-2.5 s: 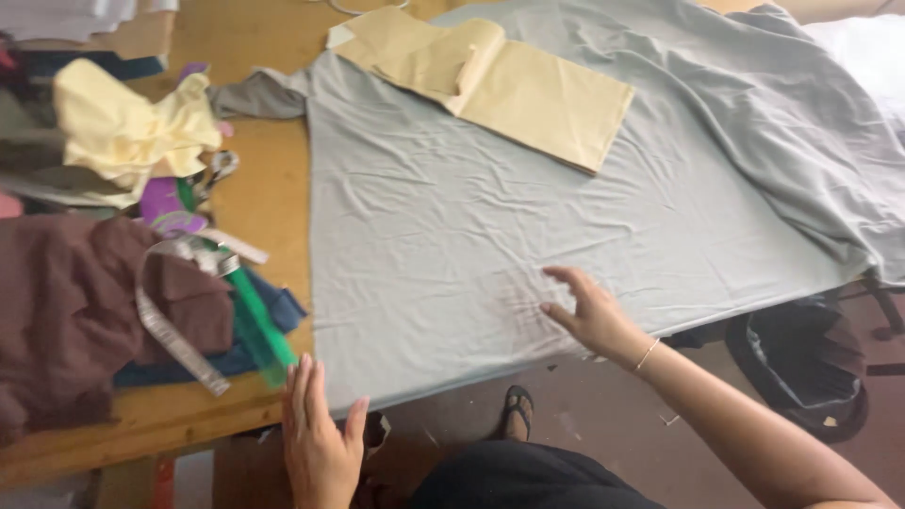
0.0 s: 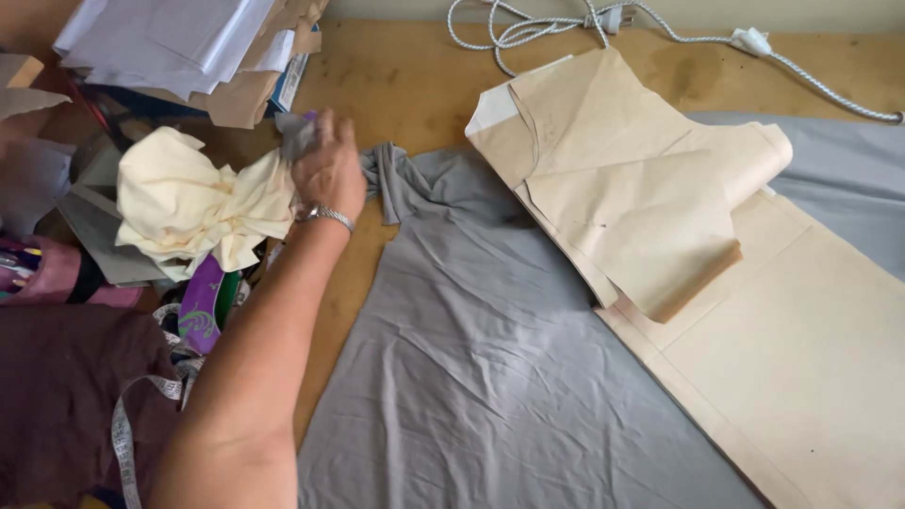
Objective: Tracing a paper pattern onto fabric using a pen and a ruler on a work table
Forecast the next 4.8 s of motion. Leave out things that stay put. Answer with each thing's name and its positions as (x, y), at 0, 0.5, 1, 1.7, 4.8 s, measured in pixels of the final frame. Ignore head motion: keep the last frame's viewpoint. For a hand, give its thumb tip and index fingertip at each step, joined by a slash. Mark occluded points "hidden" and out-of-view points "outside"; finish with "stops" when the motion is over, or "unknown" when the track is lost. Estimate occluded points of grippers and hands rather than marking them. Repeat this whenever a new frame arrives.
gray fabric: (523, 382) (579, 369) (614, 411) (670, 506) (666, 499)
left hand: (345, 166)/(358, 133) (482, 158)/(466, 124) (463, 271)/(451, 223) (478, 224)/(445, 182) outside/(266, 506)

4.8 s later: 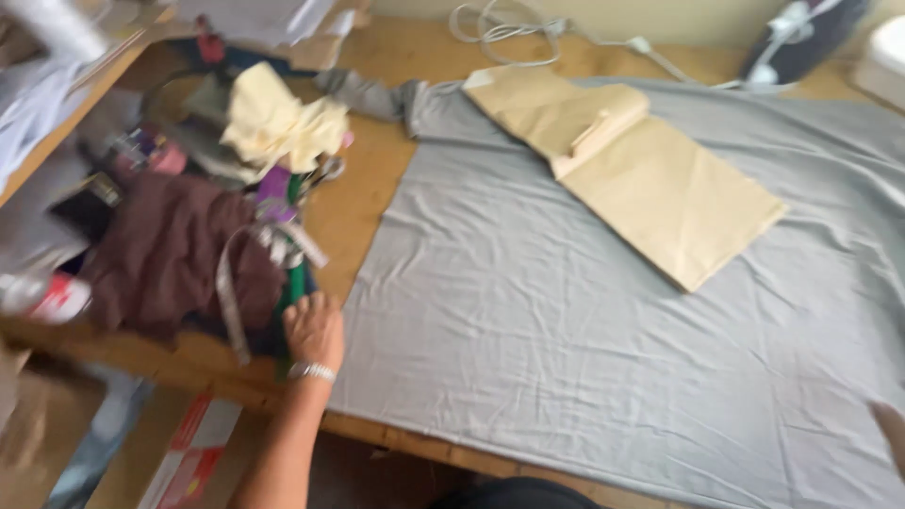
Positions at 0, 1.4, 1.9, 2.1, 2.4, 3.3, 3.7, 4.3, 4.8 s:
small brown paper sleeve pattern: (568, 127) (568, 127) (564, 202) (556, 199) (551, 190) (444, 174) (444, 174) (444, 174) (527, 145)
left hand: (334, 311)/(334, 312) (487, 250)/(487, 247) (534, 269)/(530, 239) (535, 267)/(530, 241) (535, 268)/(531, 244) (473, 262)/(475, 263) (277, 252)/(284, 233) (175, 208)/(178, 198) (224, 209)/(210, 196)
right hand: (859, 395)/(886, 373) (588, 270)/(588, 234) (557, 245)/(561, 242) (560, 241)/(560, 238) (562, 239)/(563, 237) (488, 287)/(493, 274) unknown

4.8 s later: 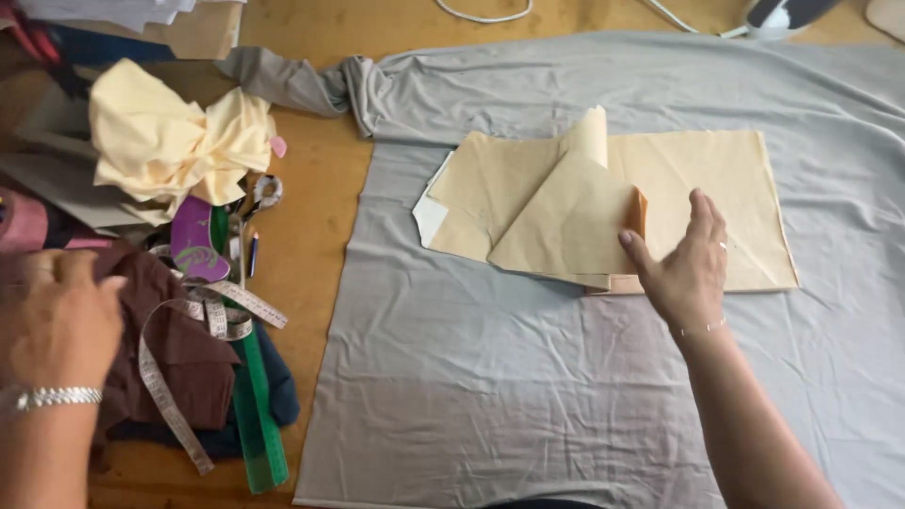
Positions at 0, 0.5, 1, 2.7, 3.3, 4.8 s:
small brown paper sleeve pattern: (573, 226) (481, 314) (192, 90) (310, 100) stops
plain brown paper bodice pattern: (651, 184) (651, 184) (651, 184) hidden (679, 167) hidden
paper bodice pattern with white tape: (428, 219) (428, 219) (428, 219) (428, 219) (428, 219) (603, 214)
left hand: (120, 286)/(92, 272) (434, 302)/(445, 283) (234, 204)/(178, 122) (440, 98)/(426, 76) (579, 302)/(584, 303) (455, 209)/(421, 188)
right hand: (626, 237)/(700, 195) (479, 399)/(468, 367) (701, 270)/(715, 250) unknown

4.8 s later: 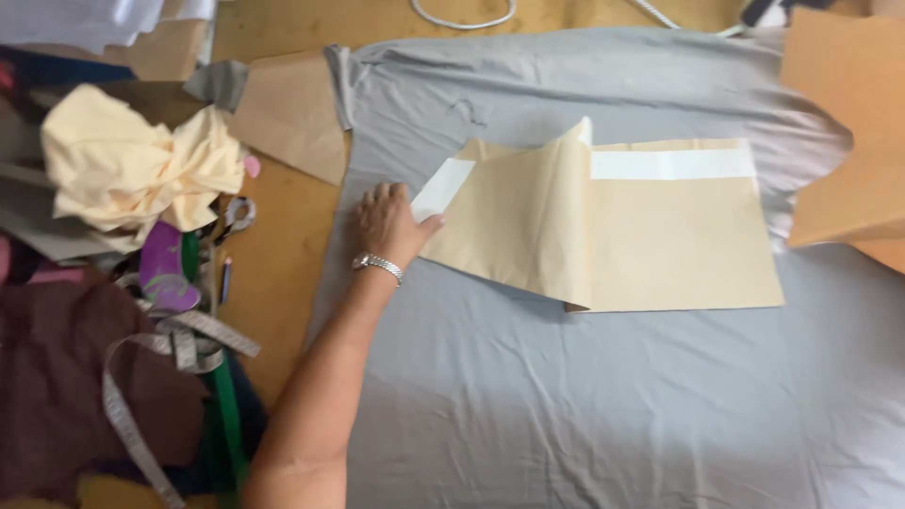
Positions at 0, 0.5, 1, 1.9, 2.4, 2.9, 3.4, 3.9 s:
paper bodice pattern with white tape: (594, 226) (600, 221) (543, 237) (523, 257) (517, 333) (612, 330) (573, 328) (575, 332)
left hand: (440, 223)/(405, 203) (426, 204)/(420, 197) (325, 247)/(317, 241) (283, 322)/(325, 319) (242, 398)/(252, 415) (293, 383)/(304, 404) (298, 367)/(342, 364) (521, 374)/(526, 317)

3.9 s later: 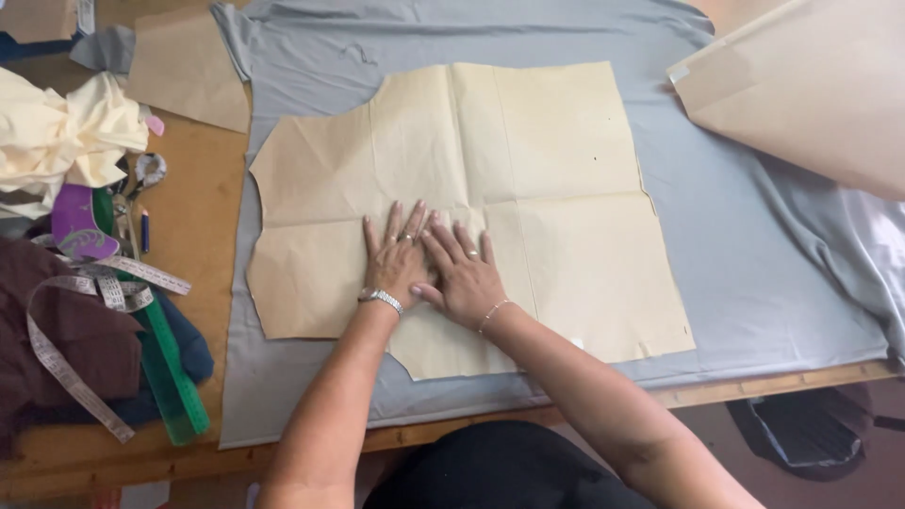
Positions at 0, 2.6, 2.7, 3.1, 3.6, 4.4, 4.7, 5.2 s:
paper bodice pattern with white tape: (474, 212) (470, 220) (470, 220) (470, 220) (477, 272) (473, 285) (470, 271) (473, 264)
left hand: (439, 265)/(434, 214) (321, 281)/(284, 253) (312, 288)/(270, 254) (311, 373)/(272, 339) (420, 381)/(425, 382) (430, 405)/(423, 415) (439, 406)/(438, 409) (439, 406)/(439, 403)

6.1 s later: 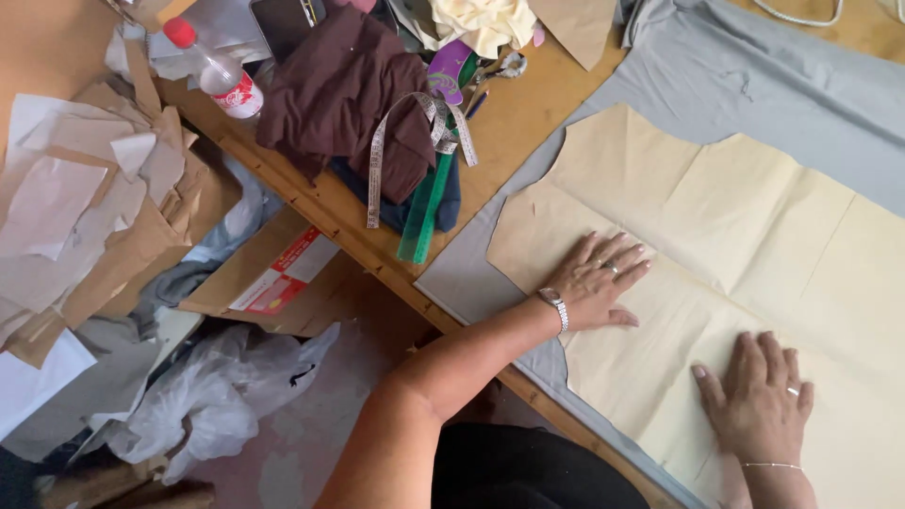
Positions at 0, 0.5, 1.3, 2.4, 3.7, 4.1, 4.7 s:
paper bodice pattern with white tape: (728, 297) (728, 297) (694, 342) (711, 288) stops
left hand: (639, 322)/(650, 261) (562, 250)/(560, 203) (532, 283)/(537, 285) (539, 280)/(540, 284) (619, 310)/(622, 261) (532, 389)/(529, 356) (576, 296)/(581, 239)
right hand: (699, 368)/(749, 336) (887, 504)/outside outside outside unknown

